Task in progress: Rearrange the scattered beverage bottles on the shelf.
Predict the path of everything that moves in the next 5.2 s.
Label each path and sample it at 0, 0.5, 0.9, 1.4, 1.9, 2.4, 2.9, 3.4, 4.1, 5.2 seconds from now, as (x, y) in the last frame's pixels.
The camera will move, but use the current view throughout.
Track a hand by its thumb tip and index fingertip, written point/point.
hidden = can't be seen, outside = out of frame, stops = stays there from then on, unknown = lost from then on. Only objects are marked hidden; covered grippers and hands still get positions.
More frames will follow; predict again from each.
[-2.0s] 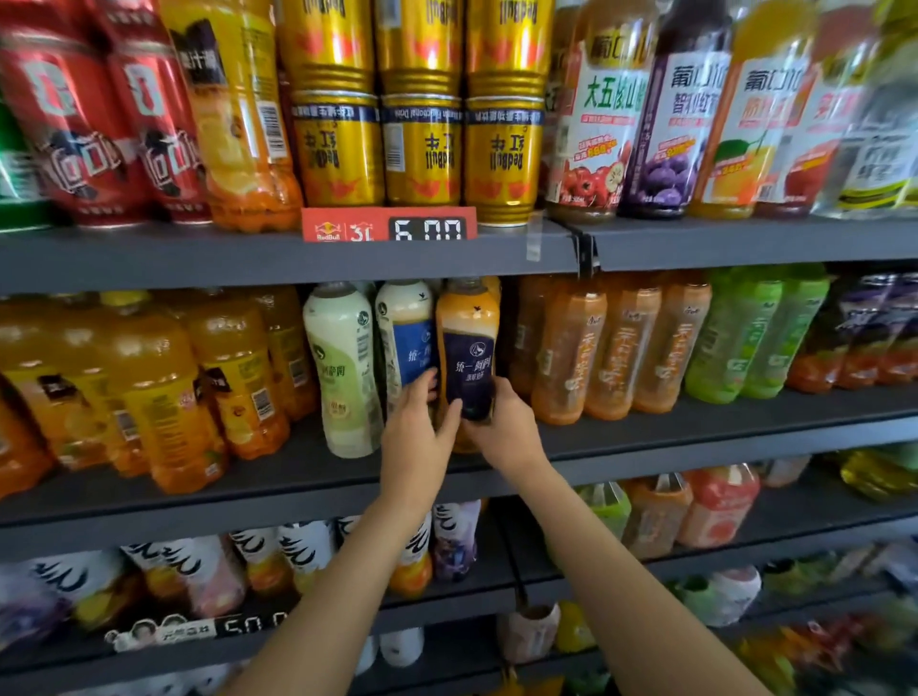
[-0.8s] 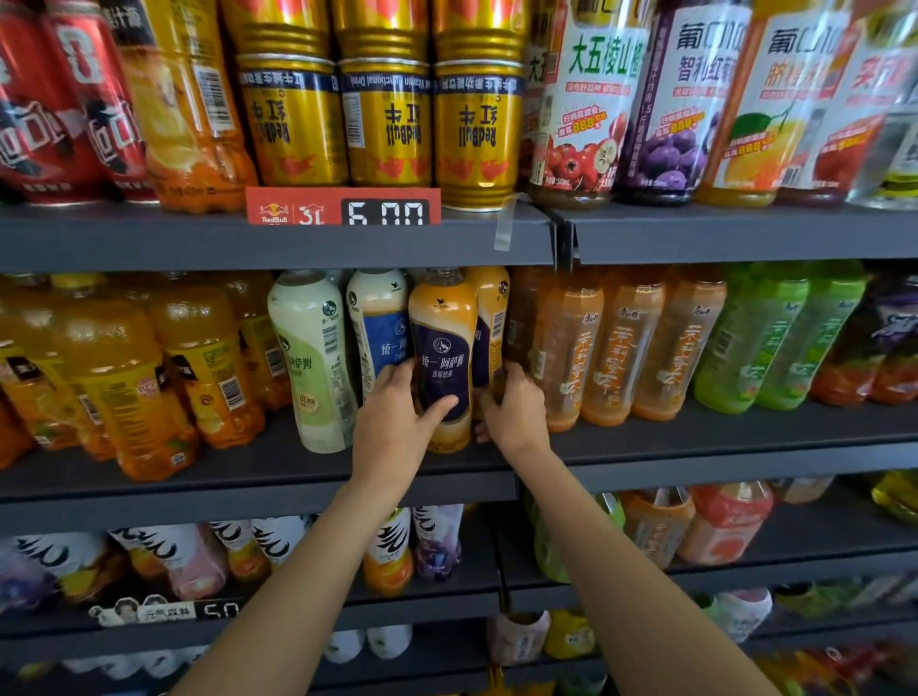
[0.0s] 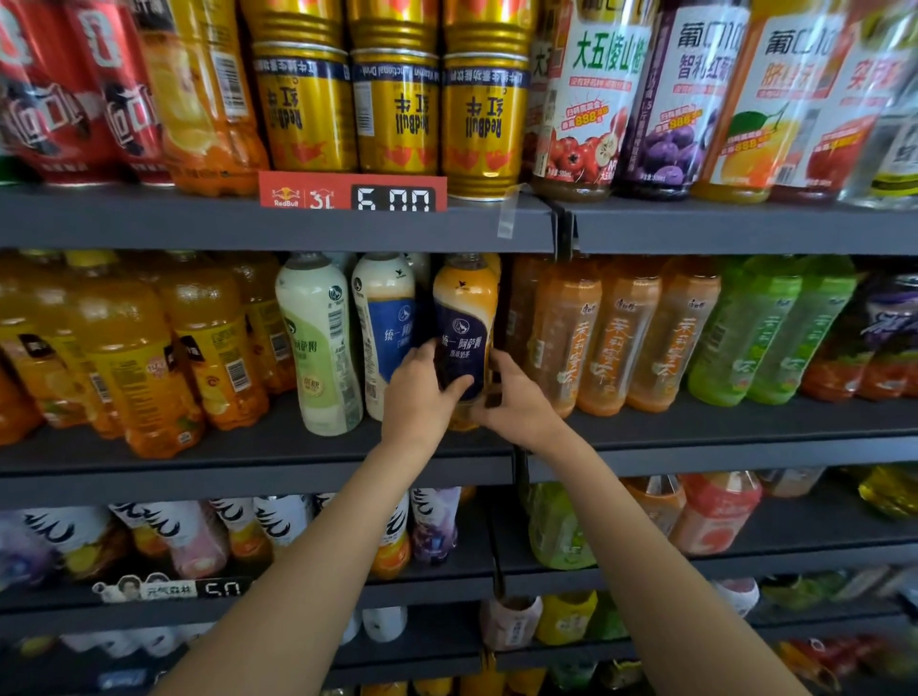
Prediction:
white milk tea bottle with blue label: (384, 333) (384, 333) (385, 338) (401, 335) (405, 338) (403, 341) (402, 335) stops
pale milk tea bottle with green label: (320, 344) (320, 344) (317, 341) (330, 340) (335, 338) (335, 340) (340, 342) (341, 345) (340, 346) (335, 330)
left hand: (468, 375)/(441, 339) (485, 371)/(449, 342) (331, 377)/(275, 356) (348, 384)/(314, 348) (358, 398)/(309, 357) (346, 408)/(320, 357) (359, 418)/(326, 368) (355, 421)/(317, 385) (333, 345)/(321, 318) (358, 399)/(324, 362)
right hand: (464, 407)/(478, 352) (479, 397)/(489, 362) (381, 369)/(411, 336) (373, 384)/(422, 359) (392, 409)/(425, 371) (455, 371)/(517, 348) (363, 393)/(380, 371) (322, 385)/(366, 377) (337, 385)/(368, 395) (381, 397)/(423, 386)

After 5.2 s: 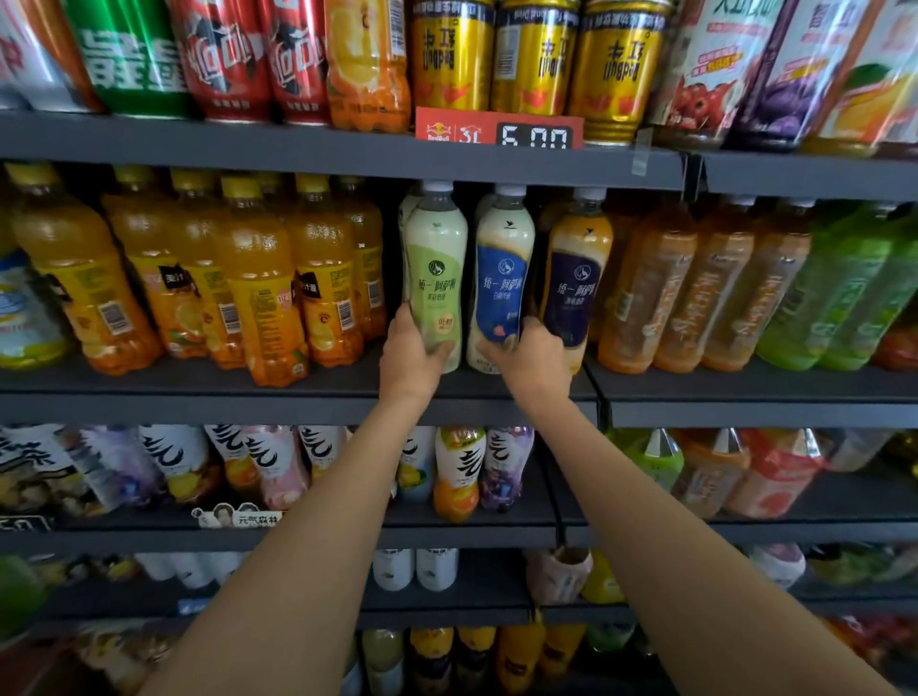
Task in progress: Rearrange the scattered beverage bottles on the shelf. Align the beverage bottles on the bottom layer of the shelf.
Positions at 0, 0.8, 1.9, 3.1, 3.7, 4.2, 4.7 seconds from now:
orange juice bottle with yellow cap: (327, 273) (327, 273) (327, 273) (362, 280) (354, 284) (349, 278) (344, 274)
orange juice bottle with yellow cap: (262, 284) (262, 284) (262, 284) (297, 280) (299, 286) (292, 284) (289, 284)
left hand: (452, 342)/(419, 308) (466, 340)/(435, 304) (290, 341)/(257, 315) (307, 331)/(257, 315) (314, 331)/(259, 316) (310, 336)/(248, 313) (241, 315)/(196, 291)
right hand: (478, 339)/(513, 334) (541, 327)/(569, 321) (343, 316)/(372, 291) (342, 332)/(374, 311) (322, 339)/(371, 311) (324, 324)/(375, 297) (249, 322)/(306, 303)

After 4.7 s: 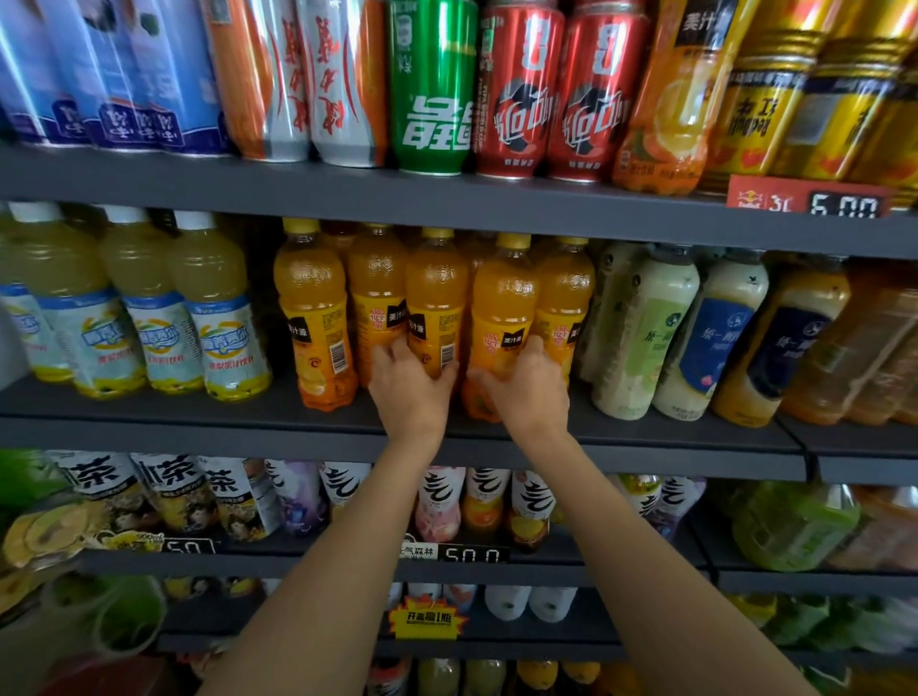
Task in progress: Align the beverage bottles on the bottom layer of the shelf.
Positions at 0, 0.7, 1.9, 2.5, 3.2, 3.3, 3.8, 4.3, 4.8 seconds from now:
orange juice bottle with yellow cap: (501, 327) (493, 326) (478, 319) (481, 318) (490, 316) stops
orange juice bottle with yellow cap: (436, 316) (410, 320) (413, 317) (410, 324) (410, 324) (410, 324) (410, 324) (410, 319) (427, 315)
orange juice bottle with yellow cap: (316, 316) (316, 316) (316, 316) (316, 316) (316, 316) (316, 316) (316, 316) (314, 309) (283, 308)
left hand: (452, 357)/(402, 330) (433, 370)/(372, 350) (435, 371)/(371, 351) (490, 359)/(458, 338) (500, 382)/(456, 333) (503, 380)/(458, 335) (512, 375)/(463, 332) (364, 380)/(347, 345) (384, 363)/(349, 314)
right hand: (470, 366)/(518, 347) (464, 364)/(513, 342) (449, 375)/(500, 340) (475, 380)/(499, 355) (520, 388)/(561, 366) (518, 387)/(566, 372) (525, 381)/(572, 371) (378, 375)/(431, 344) (395, 367)/(452, 348)

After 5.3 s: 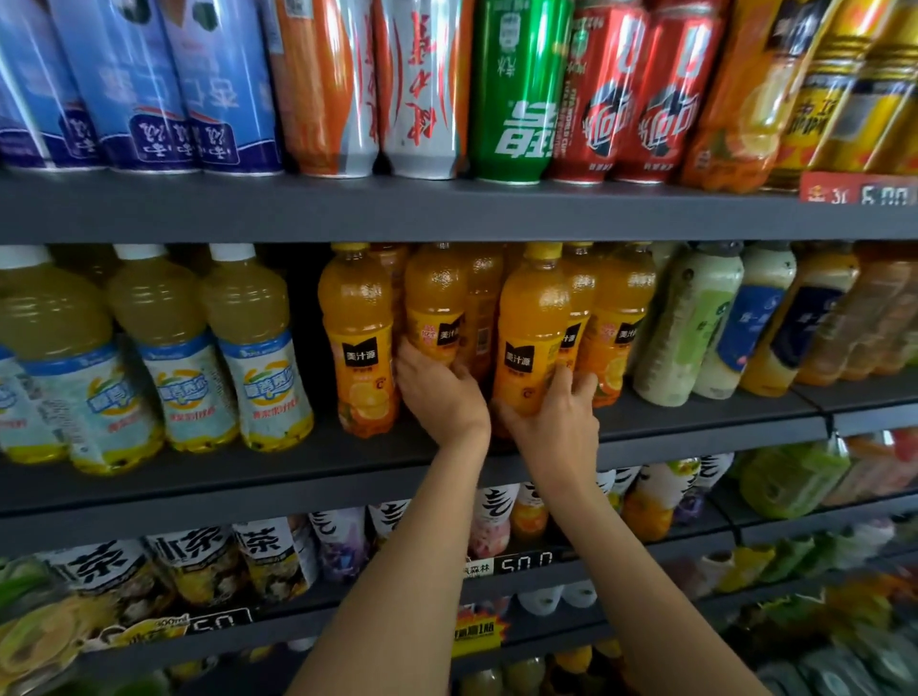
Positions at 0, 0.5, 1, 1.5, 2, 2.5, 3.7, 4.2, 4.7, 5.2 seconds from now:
orange juice bottle with yellow cap: (531, 337) (497, 328) (496, 329) (501, 328) (501, 328) (519, 326) (521, 328) (521, 328) (516, 325) (511, 322)
orange juice bottle with yellow cap: (436, 319) (432, 335) (431, 331) (431, 331) (446, 333) (457, 331) stops
orange juice bottle with yellow cap: (359, 340) (359, 340) (359, 340) (360, 337) (375, 337) (395, 334) (386, 336) stops
left hand: (455, 361)/(396, 334) (450, 378)/(419, 349) (446, 373)/(396, 340) (385, 386)/(351, 354) (399, 384)/(357, 352) (416, 379)/(373, 346) (484, 406)/(423, 357) (483, 399)/(434, 365) (535, 391)/(480, 365) (531, 377)/(479, 365)
right hand: (498, 398)/(553, 370) (476, 386)/(514, 348) (481, 386)/(515, 345) (408, 376)/(455, 366) (423, 375)/(473, 363) (468, 354)/(513, 345) (499, 396)/(543, 375) (574, 380)/(614, 377) (604, 374)/(639, 361) (606, 369)/(644, 359)

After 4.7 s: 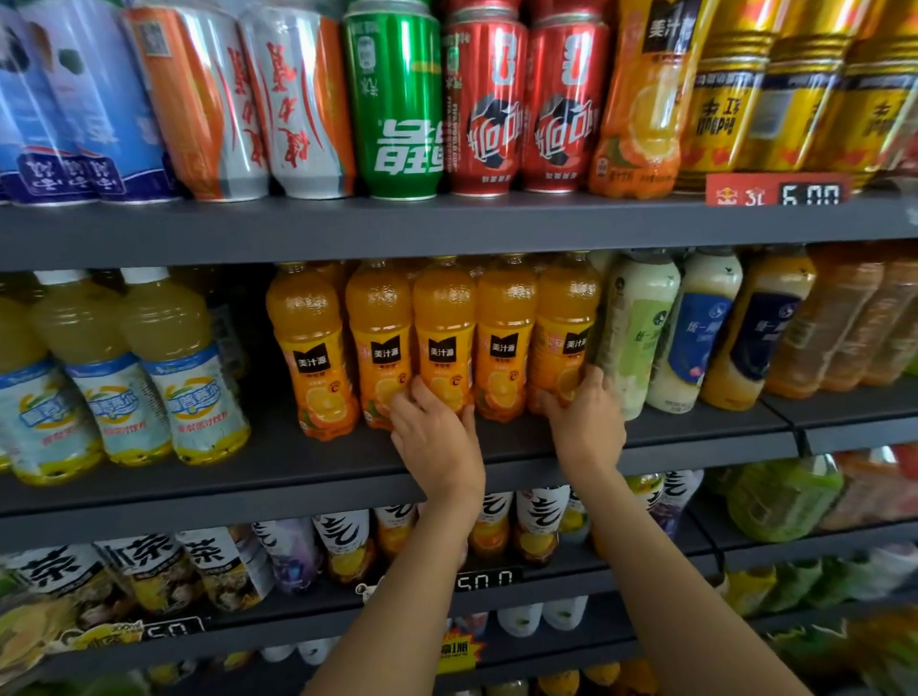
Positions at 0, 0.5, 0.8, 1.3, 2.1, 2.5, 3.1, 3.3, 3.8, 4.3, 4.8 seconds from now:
orange juice bottle with yellow cap: (445, 339) (443, 335) (443, 336) (421, 347) stops
yellow drink bottle with white cap and blue label: (182, 367) (182, 367) (182, 367) (182, 367) (231, 354) (245, 342) (238, 332) (238, 332) hidden hidden hidden
yellow drink bottle with white cap and blue label: (103, 370) (103, 370) (103, 370) (103, 370) (103, 362) (129, 359) (128, 362) (125, 364) (127, 365) (172, 358) (199, 350)
yellow drink bottle with white cap and blue label: hidden hidden hidden hidden (161, 342) (161, 342) (170, 334) (193, 336) (239, 356) (242, 355) (230, 357)
left hand: (471, 405)/(415, 379) (468, 391)/(415, 379) (463, 392)/(414, 377) (403, 398)/(374, 375) (131, 416)/(86, 383) (143, 402)/(107, 379) (141, 404)/(109, 383) (130, 414)/(99, 389) (135, 419)/(103, 389) (174, 401)/(157, 374) (209, 406)/(160, 388)
right hand: (543, 388)/(583, 374) (543, 383)/(585, 372) (489, 379)/(528, 373) (453, 358)/(487, 352) (215, 398)/(266, 379) (233, 380)/(278, 362) (174, 378)/(208, 350) (179, 393)/(216, 354) (206, 408)/(269, 389) (216, 400)/(274, 369) (213, 411)/(247, 382)

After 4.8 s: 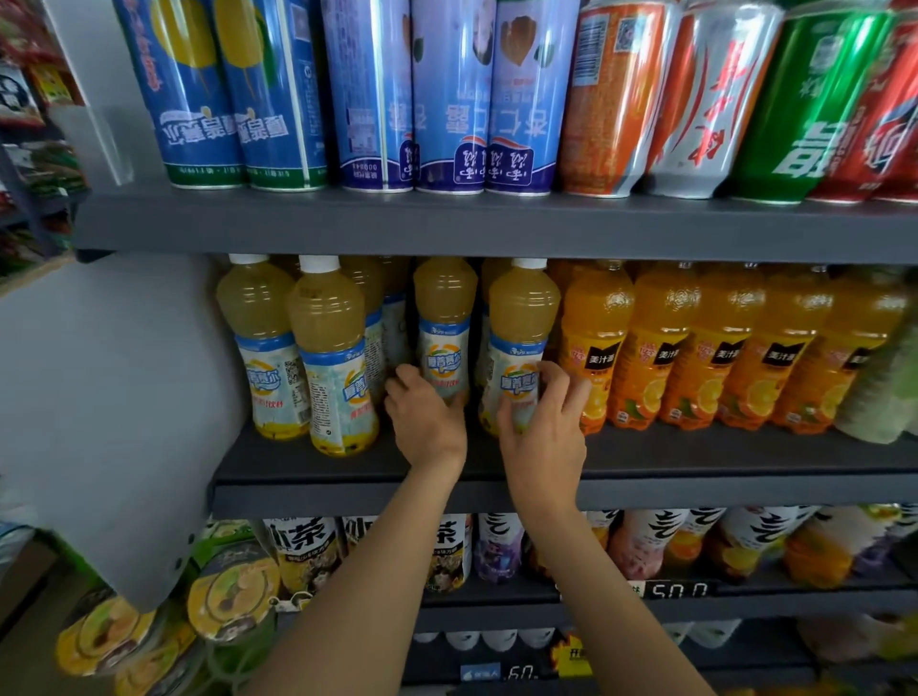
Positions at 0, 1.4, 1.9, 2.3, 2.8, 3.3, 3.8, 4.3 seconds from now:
yellow drink bottle with white cap and blue label: (445, 337) (405, 345) (449, 346) stops
yellow drink bottle with white cap and blue label: (333, 357) (321, 355) (323, 349) (362, 342) (349, 341) (346, 341) (320, 345) (310, 350)
yellow drink bottle with white cap and blue label: (265, 349) (265, 349) (265, 349) (265, 349) (266, 338) (278, 337) (253, 329) (248, 323)
left hand: (459, 392)/(412, 371) (353, 400)/(293, 379) (357, 411)/(290, 372) (384, 390)/(339, 346) (312, 401)/(238, 370) (293, 401)/(254, 360) (343, 381)/(294, 369) (334, 391)/(293, 368)
right hand: (499, 400)/(533, 373) (382, 379)/(414, 336) (418, 385)/(464, 358) (404, 388)/(418, 365) (331, 404)/(386, 369) (320, 408)/(375, 380) (365, 384)/(365, 361) (371, 347)/(399, 332)

